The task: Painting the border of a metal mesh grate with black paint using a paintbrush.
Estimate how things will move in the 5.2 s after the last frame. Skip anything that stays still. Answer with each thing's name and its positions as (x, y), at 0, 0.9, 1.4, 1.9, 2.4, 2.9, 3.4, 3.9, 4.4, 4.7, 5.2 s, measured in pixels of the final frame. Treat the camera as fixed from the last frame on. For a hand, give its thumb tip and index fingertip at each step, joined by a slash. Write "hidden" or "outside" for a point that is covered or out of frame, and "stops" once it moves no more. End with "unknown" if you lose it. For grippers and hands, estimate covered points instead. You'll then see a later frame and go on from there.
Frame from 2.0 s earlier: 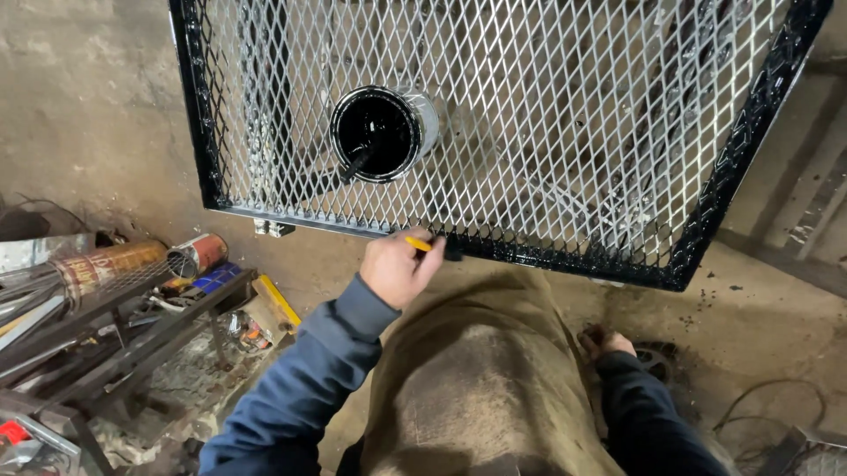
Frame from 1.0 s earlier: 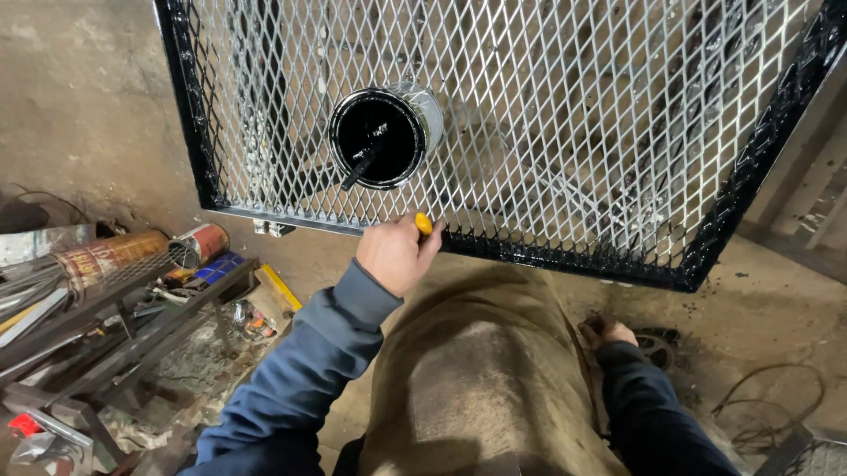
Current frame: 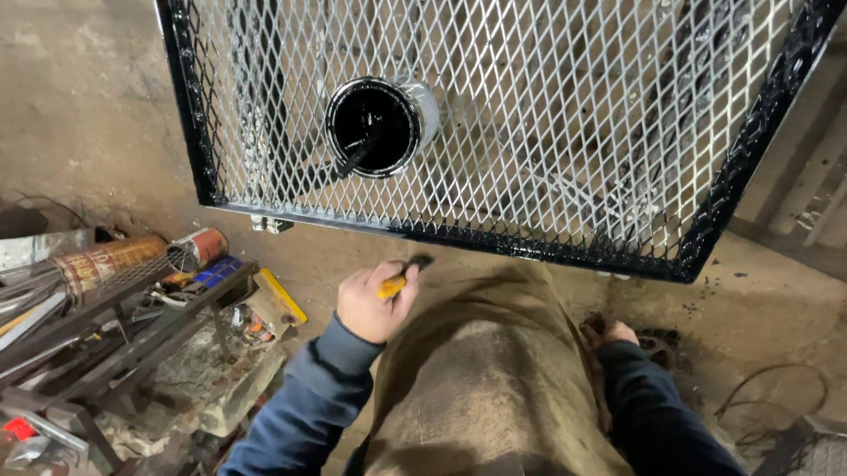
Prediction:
yellow-handled paintbrush: (402, 276) (418, 261) (450, 269) (303, 243) (385, 182) (405, 177) (313, 185) (250, 242) (340, 243) (342, 238) (321, 229)
left hand: (414, 268)/(402, 268) (423, 266)/(422, 252) (457, 273)/(458, 256) (303, 263)/(291, 242) (390, 193)/(384, 166) (405, 188)/(403, 159) (288, 181)/(288, 176) (227, 254)/(236, 239) (349, 234)/(339, 237) (355, 234)/(345, 236) (335, 225)/(324, 228)
right hand: (579, 328)/(591, 322) (585, 326)/(593, 323) (589, 321)/(596, 319) (574, 334)/(583, 333) (549, 347)/(554, 348) (539, 354)/(543, 355) (555, 342)/(560, 340) (610, 297)/(618, 292) (606, 295)/(612, 289) (588, 310)/(595, 307) (583, 310)/(590, 309)

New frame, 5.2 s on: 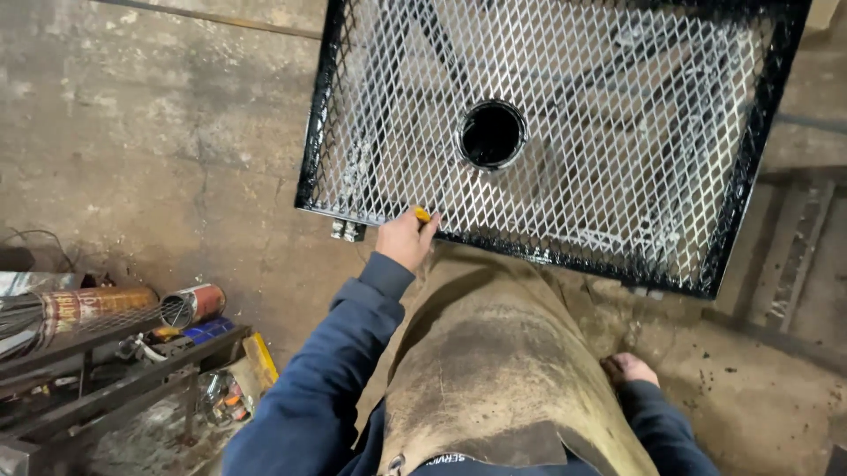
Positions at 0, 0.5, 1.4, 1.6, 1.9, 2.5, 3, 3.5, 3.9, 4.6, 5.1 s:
yellow-handled paintbrush: (423, 219) (418, 221) (448, 214) (452, 216) (455, 218) (429, 242) (408, 249) (402, 246) (470, 265) (444, 217) (434, 200)
left hand: (439, 215)/(424, 221) (432, 217)/(417, 222) (464, 213)/(449, 217) (470, 215)/(454, 218) (466, 220)/(449, 217) (441, 234)/(429, 238) (414, 248)/(408, 238) (407, 247)/(402, 237) (469, 262)/(465, 255) (458, 209)/(443, 213) (446, 191)/(437, 193)
right hand: (601, 360)/(606, 361) (600, 355)/(609, 355) (602, 350)/(610, 353) (601, 353)/(607, 355) (601, 348)/(610, 351) (613, 338)/(620, 335) (617, 333)/(626, 330) (617, 330)/(627, 329) (616, 327)/(626, 324) (608, 346)/(615, 347) (598, 352)/(603, 354)

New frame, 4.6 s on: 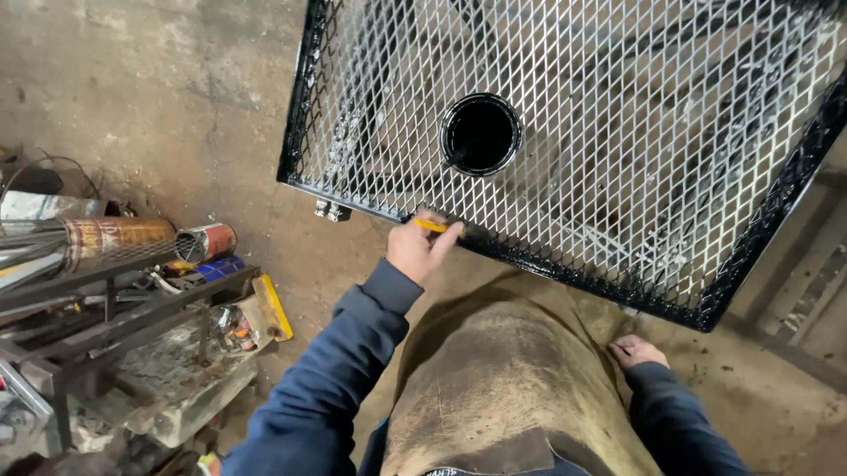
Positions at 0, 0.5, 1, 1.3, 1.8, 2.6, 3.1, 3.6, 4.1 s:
yellow-handled paintbrush: (441, 229) (431, 209) (437, 204) (434, 201) (409, 194) (508, 134) (511, 137) (505, 138) (399, 145)
left hand: (455, 223)/(441, 223) (444, 202)/(437, 200) (451, 200)/(429, 212) (446, 201)/(426, 209) (420, 192)/(404, 197) (514, 144)/(510, 125) (517, 146)/(513, 126) (510, 147)/(507, 129) (363, 134)/(375, 134)
right hand: (609, 345)/(617, 345) (596, 353)/(601, 354) (593, 352)/(599, 351) (594, 349)/(600, 350) (594, 348)/(600, 348) (586, 365)/(592, 368) (583, 367)/(589, 370) (583, 368)/(588, 371) (607, 355)/(611, 355)

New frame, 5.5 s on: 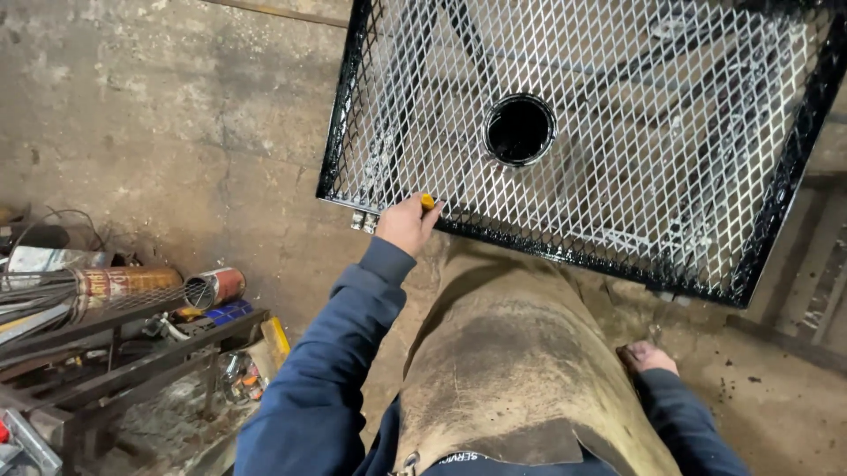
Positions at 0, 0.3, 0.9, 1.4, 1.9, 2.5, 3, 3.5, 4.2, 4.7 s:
yellow-handled paintbrush: (427, 205) (406, 199) (419, 200) (408, 194) (407, 197) (414, 224) (417, 211) (428, 190) (397, 185) (475, 255)
left hand: (439, 206)/(424, 206) (419, 197)/(406, 201) (430, 198)/(419, 200) (415, 196)/(400, 198) (418, 197)/(407, 199) (419, 232)/(418, 218) (425, 215)/(421, 204) (433, 181)/(426, 183) (410, 178)/(402, 183) (469, 261)/(469, 253)

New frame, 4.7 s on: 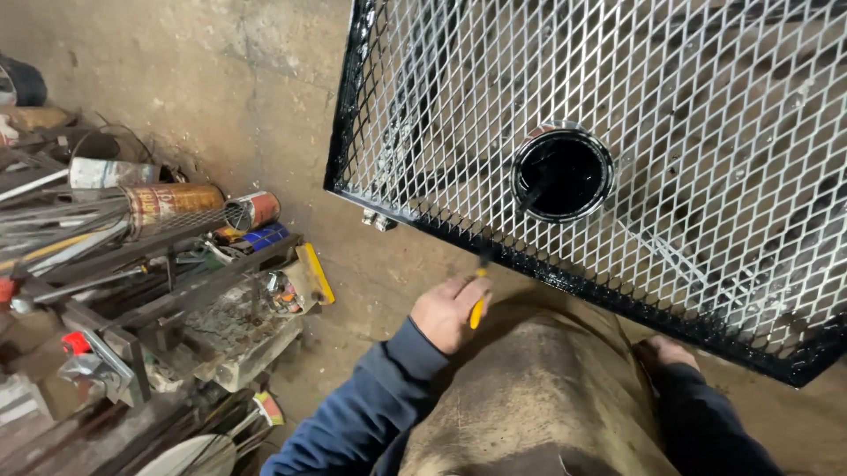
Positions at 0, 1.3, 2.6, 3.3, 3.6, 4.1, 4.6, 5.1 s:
yellow-handled paintbrush: (480, 284) (554, 162) (364, 246) (368, 232) (368, 235) (375, 245) (408, 230) (391, 225)
left hand: (473, 291)/(475, 281) (562, 167)/(562, 146) (364, 243)/(360, 240) (380, 229)/(367, 229) (377, 236)/(366, 236) (388, 237)/(376, 237) (418, 239)/(401, 238) (403, 232)/(387, 226)
right hand: (638, 346)/(647, 340) (631, 357)/(635, 357) (646, 336)/(648, 329) (639, 343)/(648, 338) (636, 342)/(641, 335) (640, 342)/(646, 339) (637, 338)/(641, 332) (643, 339)/(645, 330)

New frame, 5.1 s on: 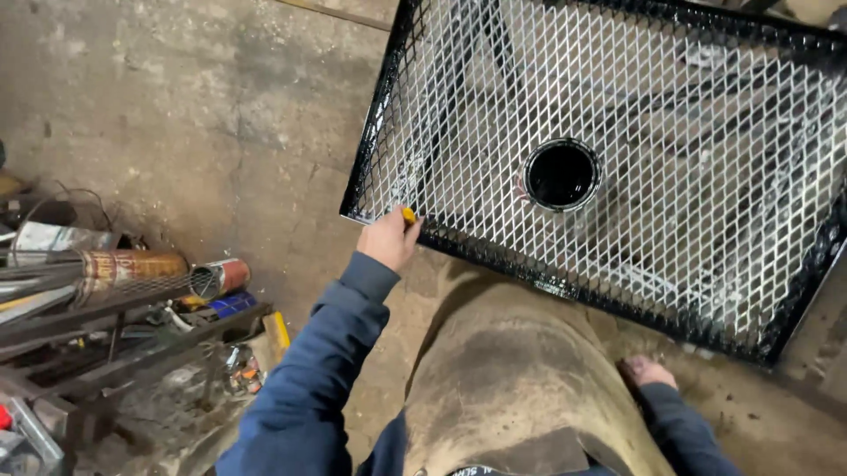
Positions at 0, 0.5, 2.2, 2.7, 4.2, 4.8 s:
yellow-handled paintbrush: (410, 218) (394, 234) (397, 187) (444, 236) (561, 170) (485, 176)
left hand: (421, 224)/(405, 221) (396, 241)/(396, 232) (406, 182)/(393, 186) (440, 243)/(445, 235) (567, 175)/(565, 159) (455, 167)/(463, 165)

